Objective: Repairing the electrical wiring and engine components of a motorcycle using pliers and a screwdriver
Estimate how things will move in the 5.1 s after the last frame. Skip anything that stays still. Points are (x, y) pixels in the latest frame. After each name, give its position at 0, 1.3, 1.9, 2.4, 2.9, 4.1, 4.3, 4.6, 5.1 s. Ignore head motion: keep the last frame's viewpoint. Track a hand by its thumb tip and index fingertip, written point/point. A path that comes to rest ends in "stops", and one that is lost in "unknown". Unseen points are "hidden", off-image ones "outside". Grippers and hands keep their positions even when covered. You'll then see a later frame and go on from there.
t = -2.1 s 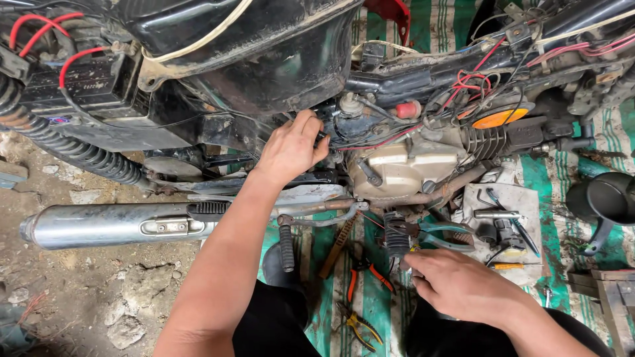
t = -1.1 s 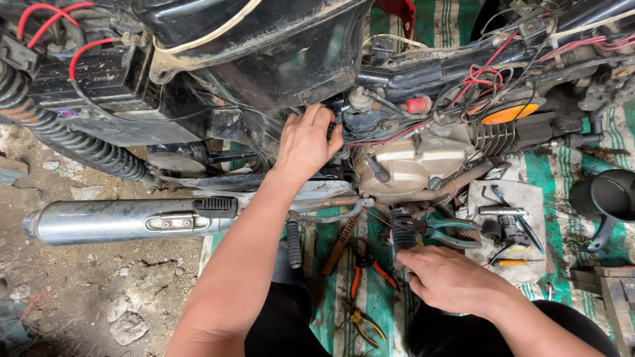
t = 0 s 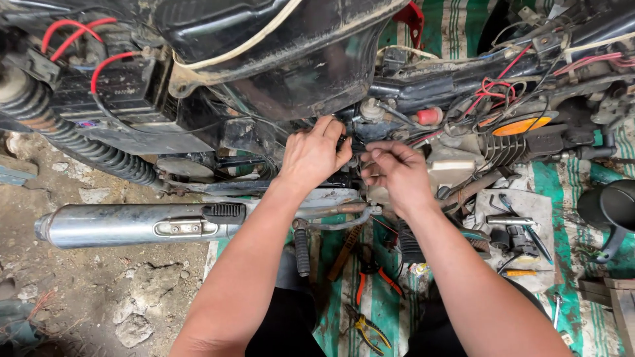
red and black wire bundle: (427, 137) (422, 147) (420, 143) (414, 142) (419, 136) (416, 140) (417, 138) stops
left hand: (349, 140)/(339, 134) (344, 135)/(338, 132) (344, 135)/(338, 131) (344, 136)/(335, 130) (345, 137)/(335, 128) (347, 126)/(337, 124) (346, 126)/(338, 125) (345, 127)/(337, 124) (340, 131)/(342, 123)
right hand: (376, 151)/(371, 147) (603, 221)/(597, 220) (563, 212)/(553, 206) (433, 205)/(428, 196) (385, 192)/(377, 185) (364, 192)/(353, 189) (357, 186)/(346, 183) (354, 176)/(343, 171) (349, 134)/(343, 126)

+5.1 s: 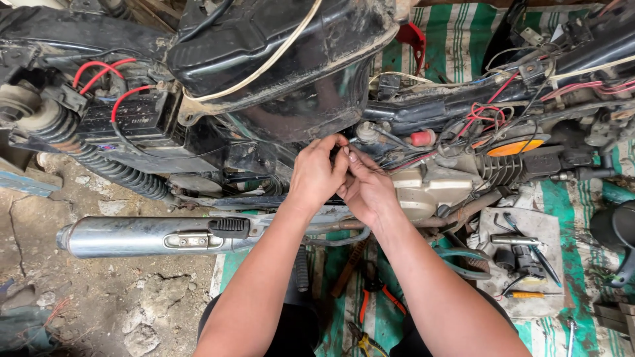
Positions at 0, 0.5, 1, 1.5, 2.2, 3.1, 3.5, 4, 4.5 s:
left hand: (343, 152)/(345, 144) (336, 154)/(349, 144) (326, 162)/(338, 141) (332, 160)/(341, 144) (345, 160)/(342, 141) (337, 161)/(341, 141) (337, 159)/(345, 146) (341, 156)/(342, 148) (333, 157)/(343, 165)
right hand: (351, 154)/(346, 147) (346, 152)/(348, 153) (351, 150)/(353, 151) (353, 149)/(354, 150) (356, 147)/(356, 153) (347, 151)/(353, 152) (348, 152)/(352, 158) (344, 183)/(340, 177) (365, 186)/(365, 181)

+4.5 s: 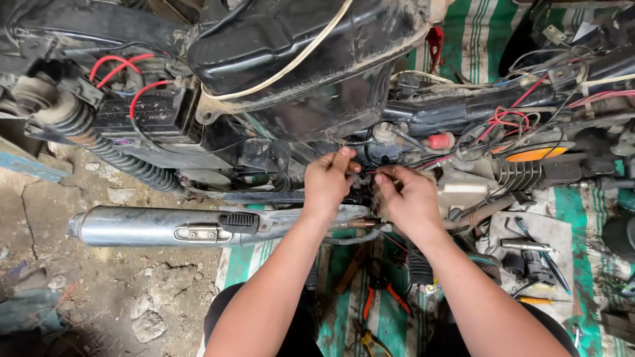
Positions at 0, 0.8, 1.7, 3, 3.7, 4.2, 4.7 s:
red and black wire bundle: (435, 161) (473, 139) (474, 134) (429, 152) stops
left hand: (345, 148)/(355, 157) (343, 137)/(349, 151) (359, 139)/(358, 166) (375, 218)/(365, 207) (395, 194)/(392, 178) (392, 157)/(387, 110) (396, 160)/(387, 112)
right hand: (378, 181)/(378, 175) (393, 151)/(402, 123) (394, 139)/(404, 130) (402, 295)/(400, 270) (412, 344)/(409, 318) (412, 330)/(410, 305) (403, 307)/(399, 298)

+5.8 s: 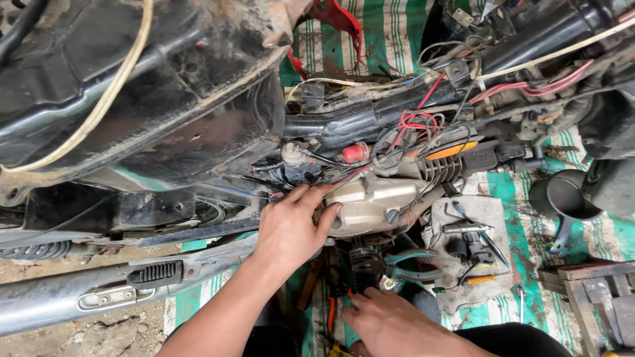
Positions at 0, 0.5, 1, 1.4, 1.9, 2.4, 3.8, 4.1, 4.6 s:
red and black wire bundle: (354, 174) (359, 168) (359, 166) (364, 163) (360, 167) (369, 162) (363, 165) (365, 165) (356, 167)
left hand: (333, 204)/(328, 185) (340, 192)/(340, 168) (337, 183)/(339, 153) (337, 187)/(339, 155) (328, 193)/(324, 178) (327, 190)/(322, 172) (336, 185)/(347, 160) (338, 180)/(345, 162) (337, 190)/(333, 178)
right hand: (361, 345)/(353, 319) (388, 222)/(391, 210) (401, 174)/(389, 151) (428, 164)/(423, 129) (381, 194)/(372, 185) (358, 180)/(348, 165) (376, 169)/(369, 165) (382, 158)/(382, 157) (370, 191)/(369, 162)

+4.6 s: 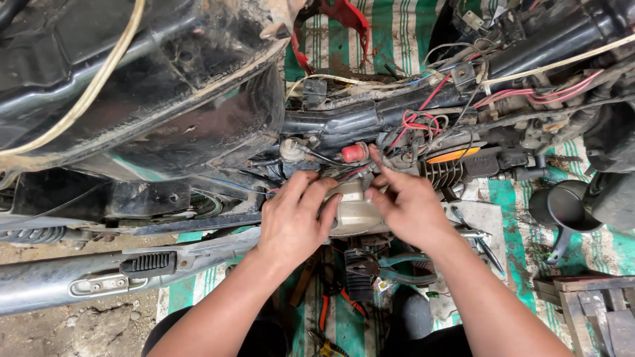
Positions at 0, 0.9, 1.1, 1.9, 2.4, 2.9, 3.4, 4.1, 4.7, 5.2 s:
red and black wire bundle: (357, 171) (364, 169) (366, 170) (418, 145) (418, 145) (418, 145) (418, 145) (418, 145) (405, 150) (391, 157)
left hand: (337, 193)/(334, 181) (337, 174)/(339, 161) (336, 185)/(330, 174) (374, 149)/(367, 149) (367, 146)/(367, 141) (363, 152)/(360, 145) (358, 151)/(359, 147) (398, 180)/(382, 156) (386, 130)/(384, 115) (410, 101)/(409, 85)
right hand: (371, 195)/(371, 166) (392, 188)/(389, 152) (416, 183)/(413, 153) (450, 238)/(446, 223) (447, 251)/(437, 234) (463, 261)/(448, 238) (449, 262)/(435, 240) (435, 260)/(426, 244) (424, 251)/(416, 232) (415, 204)/(397, 154)

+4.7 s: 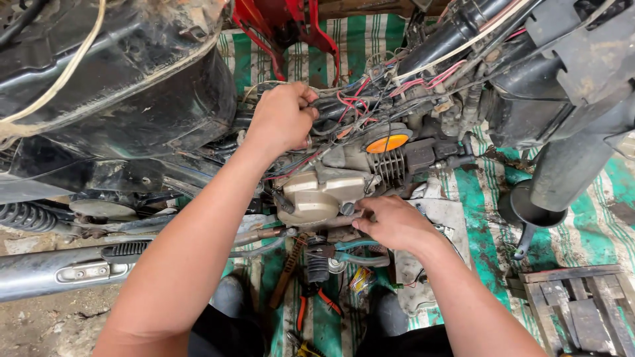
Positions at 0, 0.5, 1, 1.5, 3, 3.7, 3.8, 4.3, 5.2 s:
red and black wire bundle: (332, 134) (318, 139) (322, 142) (344, 151) (339, 107) (333, 104) (327, 107) (316, 111) (303, 142)
left hand: (320, 121)/(319, 110) (329, 94)/(331, 84) (293, 139)/(298, 121) (332, 204)/(329, 178) (328, 111)/(342, 54) (315, 105)/(327, 90) (303, 125)/(311, 107) (286, 173)/(271, 133) (214, 175)/(214, 172)
right hand: (361, 222)/(359, 211) (344, 179)/(331, 141) (340, 183)/(324, 136) (367, 175)/(347, 150) (353, 207)/(352, 195) (340, 166)/(341, 118) (334, 172)/(338, 119) (332, 178)/(331, 119) (323, 211)/(320, 193)

